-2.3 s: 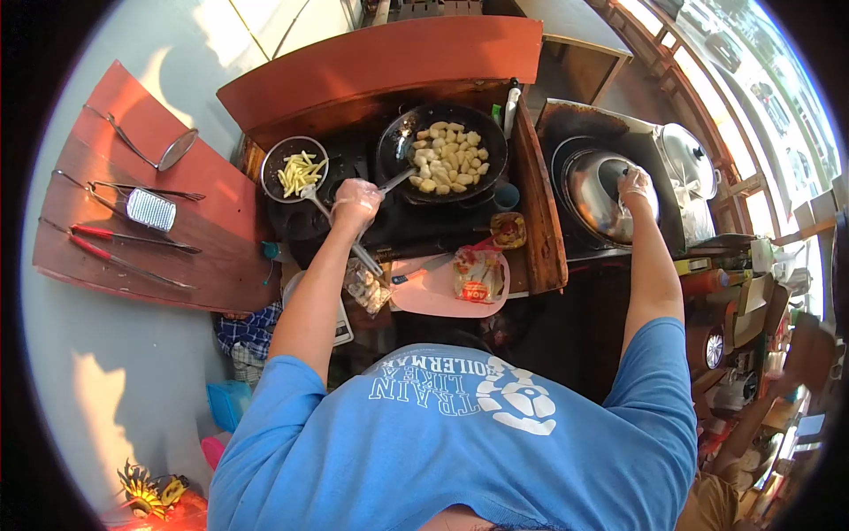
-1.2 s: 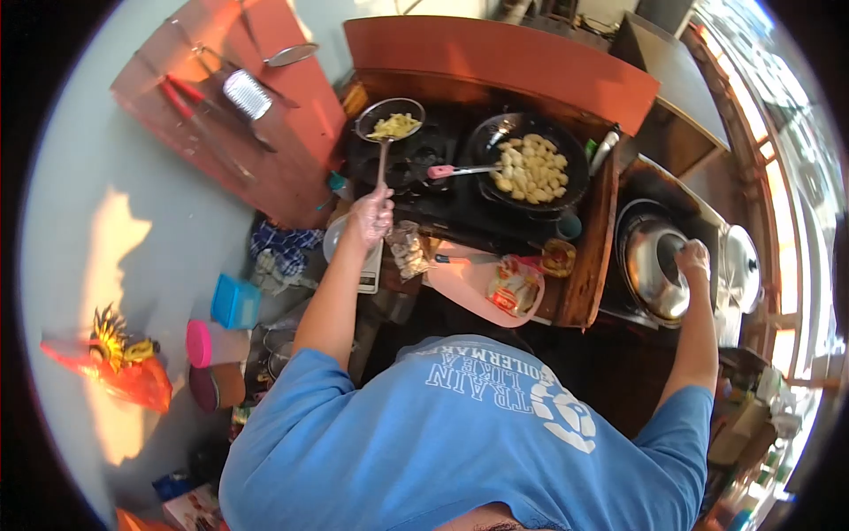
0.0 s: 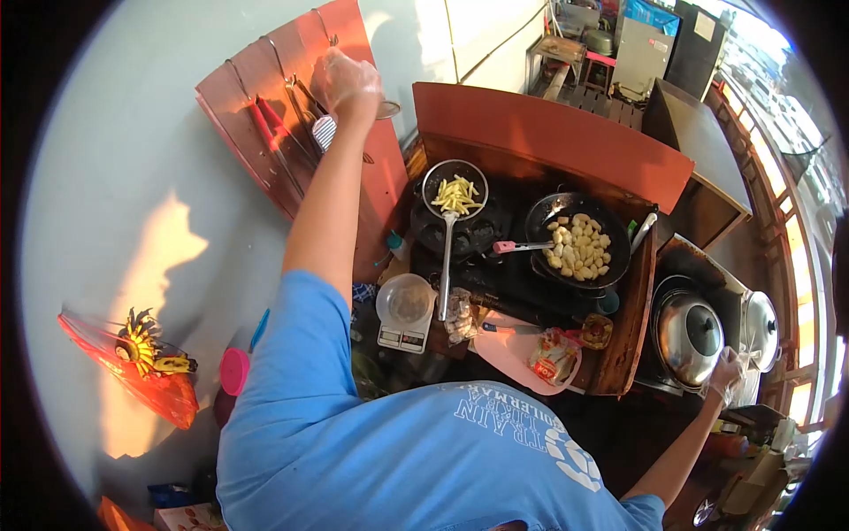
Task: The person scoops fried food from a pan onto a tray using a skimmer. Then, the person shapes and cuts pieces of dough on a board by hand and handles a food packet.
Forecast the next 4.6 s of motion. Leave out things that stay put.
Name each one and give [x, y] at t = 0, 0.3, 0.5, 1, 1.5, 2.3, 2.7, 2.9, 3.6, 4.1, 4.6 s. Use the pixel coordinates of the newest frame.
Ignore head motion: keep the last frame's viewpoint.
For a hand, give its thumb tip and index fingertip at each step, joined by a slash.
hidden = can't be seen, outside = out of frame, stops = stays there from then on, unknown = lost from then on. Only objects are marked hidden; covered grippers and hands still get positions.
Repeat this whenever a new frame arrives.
small round mesh strainer: [386, 109] [381, 103] [396, 94] [431, 49] [445, 68] [685, 268] [698, 301] [688, 326] [696, 302] [691, 346] [684, 354]
domed steel wok lid with black knob: [692, 337] [692, 337] [692, 337] [692, 337] [692, 340] [718, 347] [728, 378] [728, 381] [725, 384] [721, 389] [720, 395]
left hand: [355, 64]/[344, 61] [353, 60]/[345, 65] [346, 69]/[339, 72] [361, 22]/[362, 26] outside/[380, 10] [686, 230]/[680, 229] [698, 307]/[696, 304] [691, 313]/[688, 310] [700, 296]/[696, 294] [693, 331]/[691, 328] [700, 331]/[690, 327]
right hand: [722, 344]/[722, 347] [725, 383]/[723, 385] [714, 404]/[709, 407] [715, 380]/[712, 389] [717, 314]/[722, 312] [743, 363]/[748, 355] [745, 399]/[747, 393] [752, 392]/[750, 392] [750, 393]/[748, 393] [744, 401]/[742, 404] [725, 415]/[729, 412]

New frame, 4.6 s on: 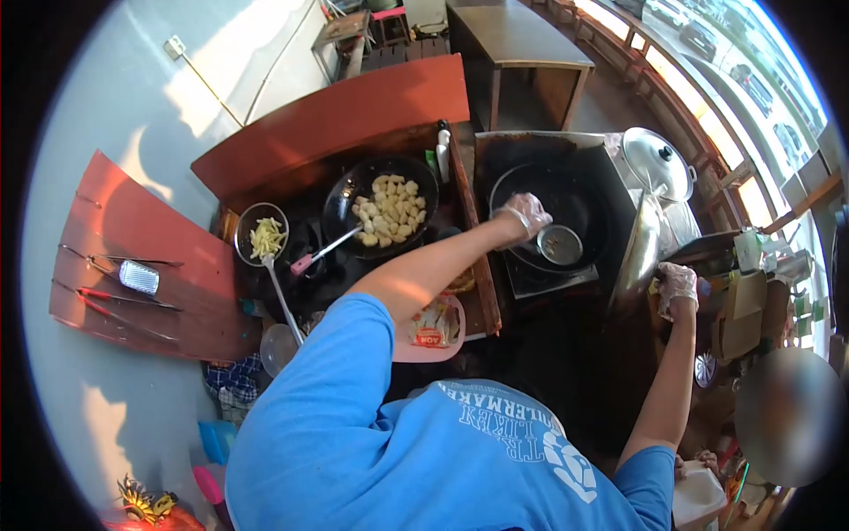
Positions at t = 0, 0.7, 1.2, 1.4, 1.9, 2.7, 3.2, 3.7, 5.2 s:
small round mesh strainer: [558, 244] [572, 229] [559, 209] [535, 181] [570, 246] [559, 204] [596, 238] [546, 195] [527, 233]
domed steel wok lid with black knob: [638, 256] [638, 272] [632, 272] [634, 270] [640, 276] [643, 292] [646, 302] [645, 312] [577, 226]
left hand: [551, 215]/[538, 217] [572, 238]/[561, 233] [557, 195]/[544, 195] [543, 203]/[532, 196] [563, 237]/[554, 233] [567, 223]/[554, 214] [593, 228]/[579, 226] [556, 222]/[544, 215] [524, 225]/[511, 224]
right hand: [656, 275]/[659, 269] [665, 289]/[670, 283] [664, 288]/[665, 283] [667, 274]/[667, 277] [673, 284]/[675, 287] [678, 299]/[675, 300] [677, 309]/[674, 310] [681, 317]/[675, 324] [607, 197]/[612, 197]

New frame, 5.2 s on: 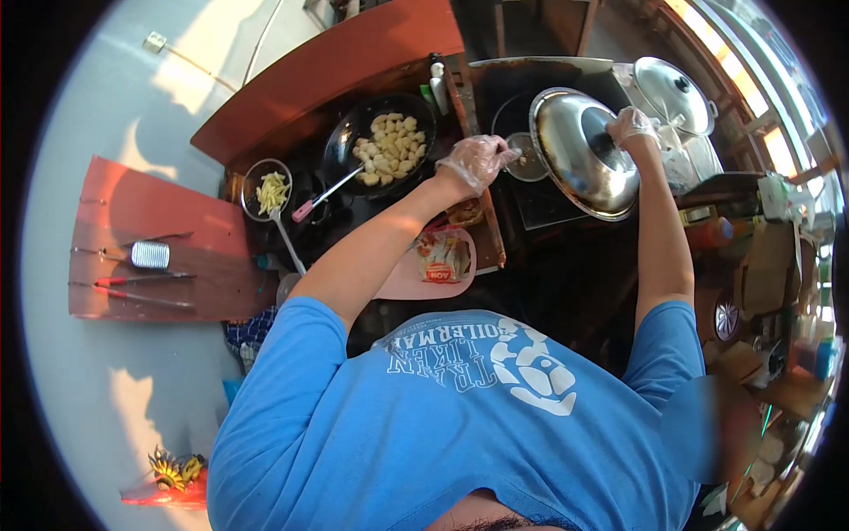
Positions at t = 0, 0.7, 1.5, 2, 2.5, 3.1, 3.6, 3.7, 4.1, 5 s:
large long-handled mesh skimmer: [275, 215] [275, 215] [275, 215] [275, 215] [269, 210] [261, 190] [261, 192] [258, 191] [256, 179] [390, 122]
small round mesh strainer: [525, 157] [468, 139] [239, 210] [247, 231] [242, 235] [276, 202] stops
domed steel wok lid with black knob: [585, 153] [573, 135] [538, 141] [515, 140] [515, 140] [515, 140] [515, 140] [515, 140] [515, 140] [558, 139]
portion of french fries: [272, 192] [272, 192] [272, 192] [272, 192] [261, 196] [249, 183] [244, 189] [238, 187] [233, 174] [385, 103]
left hand: [518, 148]/[505, 147] [410, 121]/[404, 131] [201, 230]/[202, 236] [216, 243]/[216, 247] [214, 248]/[214, 251] [237, 208]/[233, 209] [221, 239]/[208, 242] [240, 238]/[242, 236] [262, 222]/[266, 213] [363, 192]/[375, 186]
right hand: [613, 121]/[619, 122] [598, 105]/[606, 111] [547, 101]/[567, 87] [329, 286]/[343, 281] [278, 258]/[281, 265] [263, 243]/[271, 250] [265, 248]/[274, 252] [263, 254]/[272, 256] [262, 263]/[273, 258] [572, 104]/[584, 101]

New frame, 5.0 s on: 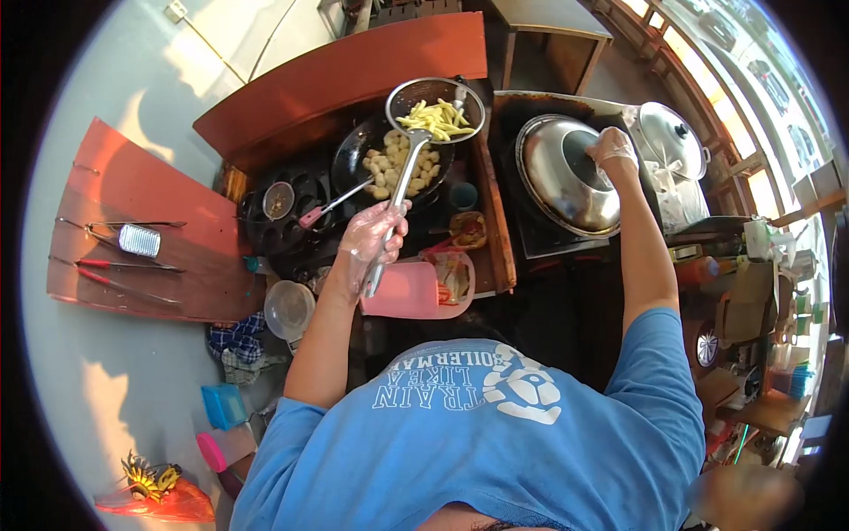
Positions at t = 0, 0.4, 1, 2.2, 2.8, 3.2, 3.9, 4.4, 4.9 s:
large long-handled mesh skimmer: [419, 138] [531, 154] [492, 128] [385, 130] [411, 125] [409, 150] [413, 163] [411, 161] [404, 178]
domed steel wok lid with black knob: [570, 175] [619, 203] [607, 193] [541, 177] stops
metal ladle with pink handle: [338, 200] [338, 200] [338, 200] [352, 190] [343, 164] [328, 179] [348, 144] [325, 163] [333, 180]
portion of french fries: [435, 119] [551, 162] [553, 195] hidden hidden hidden hidden hidden hidden
left hand: [397, 206]/[408, 201] [506, 207]/[501, 207] [483, 192]/[480, 190] [324, 197]/[310, 188] [290, 184]/[295, 184] [285, 181]/[287, 175] [298, 155]/[303, 157] [284, 167]/[289, 164] [294, 192]/[295, 185]
right hand: [592, 146]/[601, 144] [647, 170]/[653, 170] [624, 166]/[629, 164] [390, 221]/[396, 226] [450, 214]/[456, 211] [434, 222]/[444, 219] [444, 184]/[452, 199] [443, 204]/[457, 220] [438, 217]/[449, 236]

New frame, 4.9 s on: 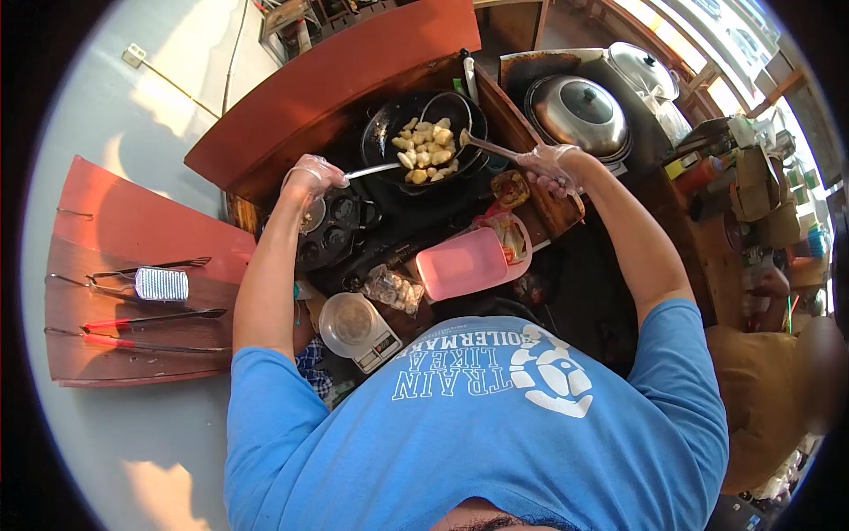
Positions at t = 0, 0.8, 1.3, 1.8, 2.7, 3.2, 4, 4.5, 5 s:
large long-handled mesh skimmer: [466, 138] [468, 138] [468, 126] [472, 141] [453, 147] [450, 154] [410, 156] [404, 161] [402, 159]
metal ladle with pink handle: [367, 171] [347, 144] [385, 181] [399, 159] [371, 139] [365, 168] [373, 180] stops
batch of fried dough pieces: [426, 149] [429, 139] [436, 123] [440, 130] [432, 134] [431, 137] [411, 123] [410, 130] [411, 131]
left hand: [344, 181]/[341, 175] [319, 144]/[321, 146] [361, 195]/[357, 187] [388, 171]/[383, 166] [348, 160]/[343, 151] [348, 174]/[344, 176] [415, 206]/[417, 200] [404, 214]/[408, 212] [398, 210]/[403, 209]
right hand: [520, 161]/[537, 174] [522, 169]/[533, 190] [531, 163]/[543, 185] [532, 190]/[548, 210] [498, 206]/[514, 217] [488, 223]/[503, 229] [459, 281]/[460, 282] [511, 254]/[519, 260] [500, 262]/[501, 257]

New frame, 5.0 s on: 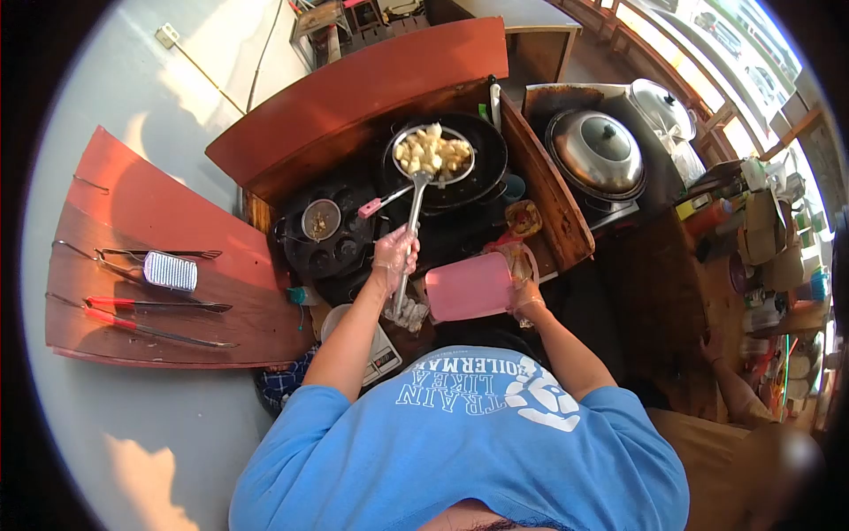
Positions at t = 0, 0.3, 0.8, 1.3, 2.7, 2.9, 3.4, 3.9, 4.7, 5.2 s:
large long-handled mesh skimmer: [422, 179] [419, 182] [427, 176] [424, 172] [409, 148] [407, 142] [397, 144] [395, 135] [382, 118] [361, 137]
pink rectangular plastic tray: [470, 287] [488, 283] [516, 244] [521, 208] [460, 163] [455, 162] [449, 160] [449, 153] [469, 154] [483, 173]
batch of fried dough pieces: [432, 151] [430, 155] [440, 148] [440, 146] [446, 129] [445, 129] [442, 143] [447, 142] [465, 145] [478, 168]
left hand: [413, 230]/[418, 229] [411, 231]/[416, 228] [417, 227]/[422, 222] [416, 222]/[422, 218] [370, 192]/[368, 180] [362, 183]/[362, 170] [353, 182]/[354, 168] [352, 177]/[353, 159] [355, 173]/[351, 150] [358, 181]/[352, 169]
right hand: [507, 290]/[508, 285] [530, 287]/[524, 290] [564, 252]/[555, 258] [574, 221]/[566, 226] [499, 154]/[494, 163] [497, 153]/[491, 161] [485, 163]/[486, 163] [485, 167]/[491, 159] [516, 162]/[511, 164] [531, 181]/[526, 183]

